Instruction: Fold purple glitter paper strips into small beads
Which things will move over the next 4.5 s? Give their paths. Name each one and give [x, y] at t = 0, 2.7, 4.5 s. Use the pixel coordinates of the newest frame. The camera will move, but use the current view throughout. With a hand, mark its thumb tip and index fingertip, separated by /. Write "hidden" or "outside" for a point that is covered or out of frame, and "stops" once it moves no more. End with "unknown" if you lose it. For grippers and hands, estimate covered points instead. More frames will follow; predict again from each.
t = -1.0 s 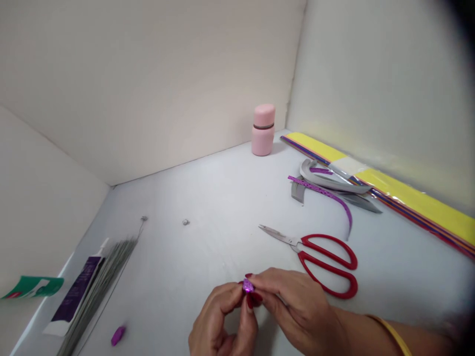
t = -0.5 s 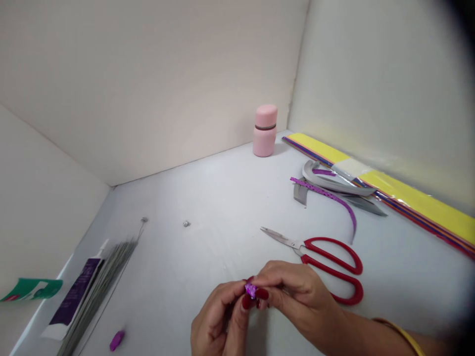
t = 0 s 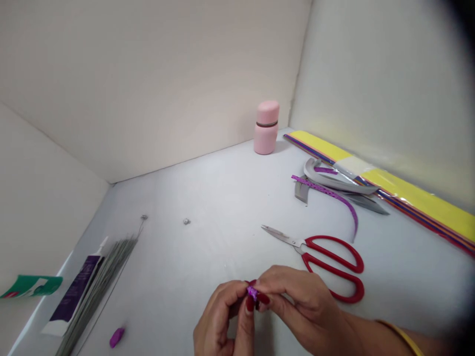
left hand: [251, 298]/[252, 293] [238, 305]/[255, 299] [240, 299]/[250, 291]
right hand: [263, 293]/[256, 304] [263, 295]/[250, 300] [261, 292]/[249, 294]

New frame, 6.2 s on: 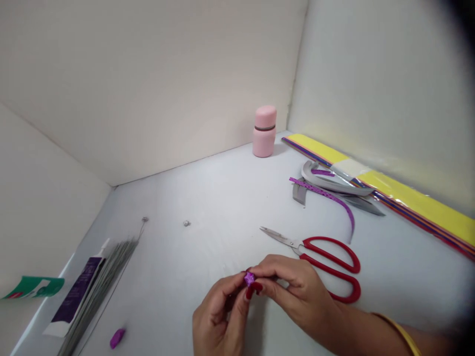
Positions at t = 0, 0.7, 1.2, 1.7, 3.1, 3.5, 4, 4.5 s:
left hand: [250, 291]/[249, 277] [242, 297]/[247, 289] [246, 298]/[251, 292] [242, 297]/[249, 296] [247, 297]/[252, 291] [247, 295]/[252, 292] [247, 287]/[251, 283] [244, 289]/[249, 281]
right hand: [256, 282]/[248, 280] [258, 288]/[247, 290] [257, 289]/[246, 291] [263, 292]/[247, 293] [259, 289]/[244, 285] [261, 286]/[246, 284] [259, 281]/[242, 275] [257, 282]/[248, 280]

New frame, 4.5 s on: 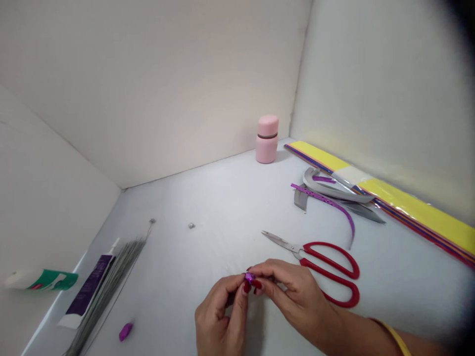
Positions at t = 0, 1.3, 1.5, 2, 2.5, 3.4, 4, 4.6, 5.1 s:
small purple glitter paper star bead: [250, 278] [250, 288] [251, 287] [252, 284] [252, 289] [253, 284] [251, 283] [252, 283] [247, 279]
left hand: [245, 288]/[250, 281] [244, 298]/[254, 294] [245, 296]/[254, 288] [247, 298]/[251, 290] [245, 298]/[253, 301] [250, 295]/[255, 287] [241, 293]/[251, 289] [247, 295]/[250, 283] [247, 291]/[243, 277]
right hand: [257, 282]/[248, 280] [261, 289]/[247, 280] [260, 289]/[245, 282] [261, 287]/[247, 282] [263, 290]/[249, 292] [262, 287]/[250, 285] [260, 287]/[251, 285] [258, 284]/[249, 286] [258, 287]/[246, 283]

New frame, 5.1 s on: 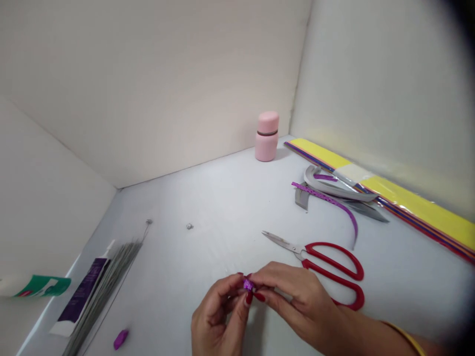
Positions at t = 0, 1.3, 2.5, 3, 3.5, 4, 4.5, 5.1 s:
small purple glitter paper star bead: [248, 284] [252, 288] [254, 293] [254, 290] stops
left hand: [249, 296]/[244, 281] [243, 301]/[252, 295] [244, 304]/[255, 294] [240, 302]/[251, 295] [239, 300]/[251, 293] [250, 293]/[252, 287] [251, 294]/[256, 294] [244, 297]/[259, 292]
right hand: [260, 292]/[248, 288] [261, 294]/[247, 292] [262, 294]/[250, 296] [266, 296]/[251, 297] [264, 291]/[249, 291] [264, 293]/[250, 295] [260, 292]/[246, 296] [261, 290]/[249, 294]

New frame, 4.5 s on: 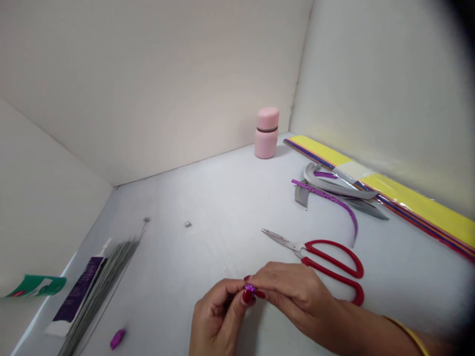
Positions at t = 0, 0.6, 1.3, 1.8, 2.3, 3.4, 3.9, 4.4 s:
left hand: [250, 293]/[256, 293] [243, 297]/[259, 291] [243, 297]/[257, 288] [252, 288]/[256, 296] [245, 299]/[256, 289] [248, 294]/[252, 292] [248, 290]/[244, 280] [246, 297]/[254, 289]
right hand: [259, 291]/[245, 296] [260, 289]/[248, 293] [261, 289]/[246, 289] [257, 289]/[249, 291] [252, 283]/[251, 289] [261, 293]/[250, 295] stops

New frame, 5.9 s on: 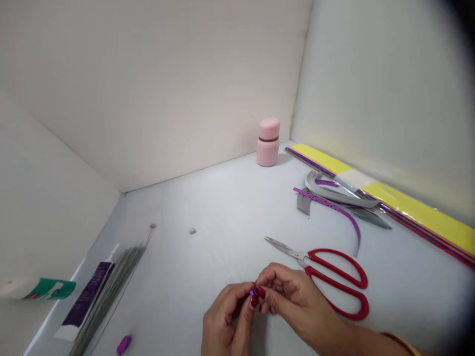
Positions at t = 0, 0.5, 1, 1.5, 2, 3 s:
left hand: [254, 299]/[261, 292] [247, 302]/[251, 287] [250, 301]/[253, 294] [251, 301]/[255, 298] [256, 301]/[252, 291] [245, 304]/[254, 301]
right hand: [256, 289]/[259, 295] [254, 295]/[251, 295] [256, 306]/[259, 295] [257, 295]/[258, 303] [260, 293]/[253, 304] [268, 297]/[252, 298]

